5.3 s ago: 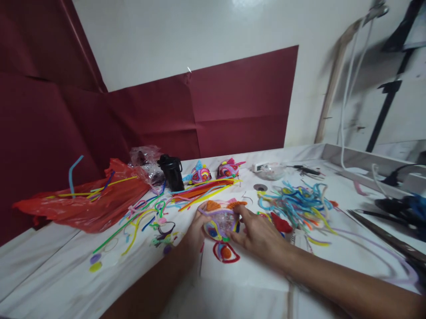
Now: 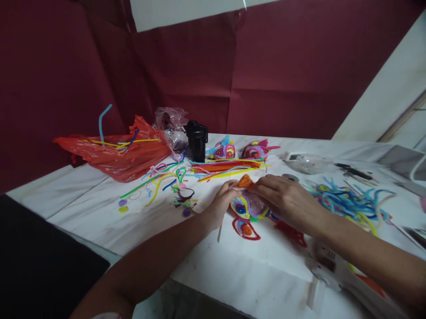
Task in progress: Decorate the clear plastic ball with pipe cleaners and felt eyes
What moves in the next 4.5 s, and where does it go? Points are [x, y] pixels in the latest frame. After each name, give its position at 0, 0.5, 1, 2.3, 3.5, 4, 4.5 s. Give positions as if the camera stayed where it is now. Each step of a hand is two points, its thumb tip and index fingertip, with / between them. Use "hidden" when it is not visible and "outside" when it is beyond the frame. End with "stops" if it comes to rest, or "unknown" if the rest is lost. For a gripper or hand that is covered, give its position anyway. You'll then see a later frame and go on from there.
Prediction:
left hand: [241, 193]/[240, 182] [241, 190]/[240, 182] [234, 184]/[237, 184] [243, 187]/[233, 178] [233, 186]/[229, 184] [233, 191]/[231, 190] [234, 195]/[230, 191]

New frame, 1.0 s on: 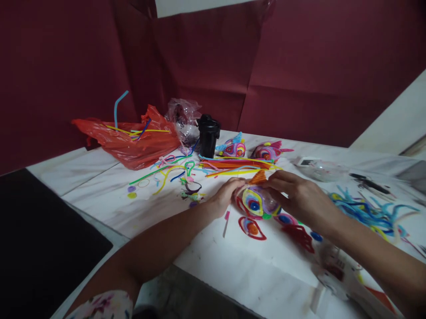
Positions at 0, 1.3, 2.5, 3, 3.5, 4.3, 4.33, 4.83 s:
left hand: [245, 181]/[247, 182] [254, 185]/[244, 176] [244, 183]/[240, 181] [244, 189]/[241, 187] [244, 192]/[240, 188] [250, 194]/[245, 182] [251, 194]/[245, 182] [254, 194]/[252, 174]

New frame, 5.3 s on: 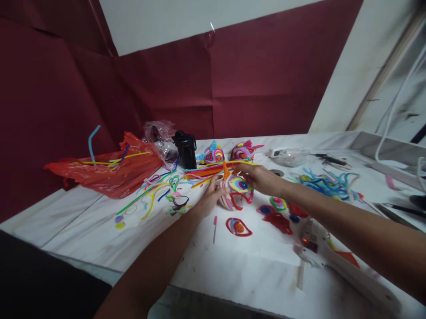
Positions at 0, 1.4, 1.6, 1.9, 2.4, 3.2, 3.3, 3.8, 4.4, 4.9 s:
clear plastic ball decorated with pipe cleaners and eyes: [235, 190] [226, 188] stops
white hot glue gun: [322, 251] hidden hidden hidden [253, 220] [247, 218] [247, 217] [250, 220] stops
left hand: [228, 189]/[224, 177] [220, 183]/[218, 174] [220, 184]/[219, 174] unknown

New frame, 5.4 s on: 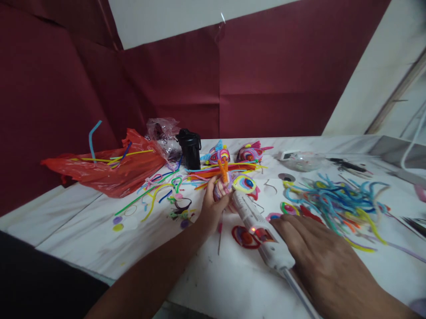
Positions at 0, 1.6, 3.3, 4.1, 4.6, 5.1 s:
clear plastic ball decorated with pipe cleaners and eyes: [236, 191] [230, 189] [230, 194] [233, 196] stops
white hot glue gun: [266, 237] [275, 279] stops
right hand: [296, 246]/[273, 240] [272, 229]/[263, 222] [241, 203]/[236, 200] [251, 197]/[242, 187] [241, 200]/[242, 188] [239, 199]/[243, 189]

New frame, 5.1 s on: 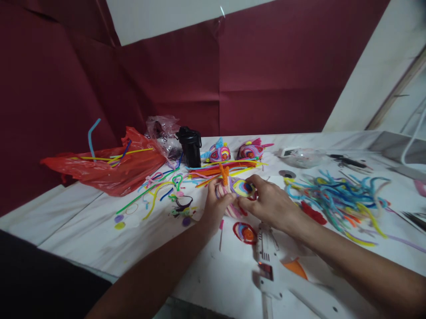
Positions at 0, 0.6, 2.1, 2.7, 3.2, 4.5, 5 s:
right hand: [241, 195]/[245, 186] [242, 196]/[245, 189] [245, 203]/[251, 198] [244, 205]/[251, 203] [245, 204]/[252, 203] unknown

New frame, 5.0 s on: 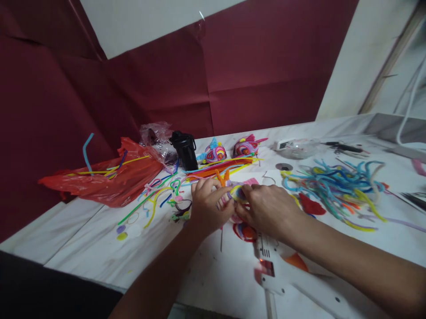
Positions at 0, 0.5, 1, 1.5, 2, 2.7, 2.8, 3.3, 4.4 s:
clear plastic ball decorated with pipe cleaners and eyes: [234, 199] [234, 200] [234, 201] [236, 201] [235, 201] [236, 202] [239, 204] [246, 209] [248, 210]
left hand: [228, 198]/[231, 190] [228, 199]/[231, 192] [229, 200]/[231, 191] [228, 201]/[232, 191] [229, 201]/[231, 193] [233, 204]/[233, 195] [233, 206]/[235, 197] [238, 212]/[239, 201] [242, 214]/[241, 200]

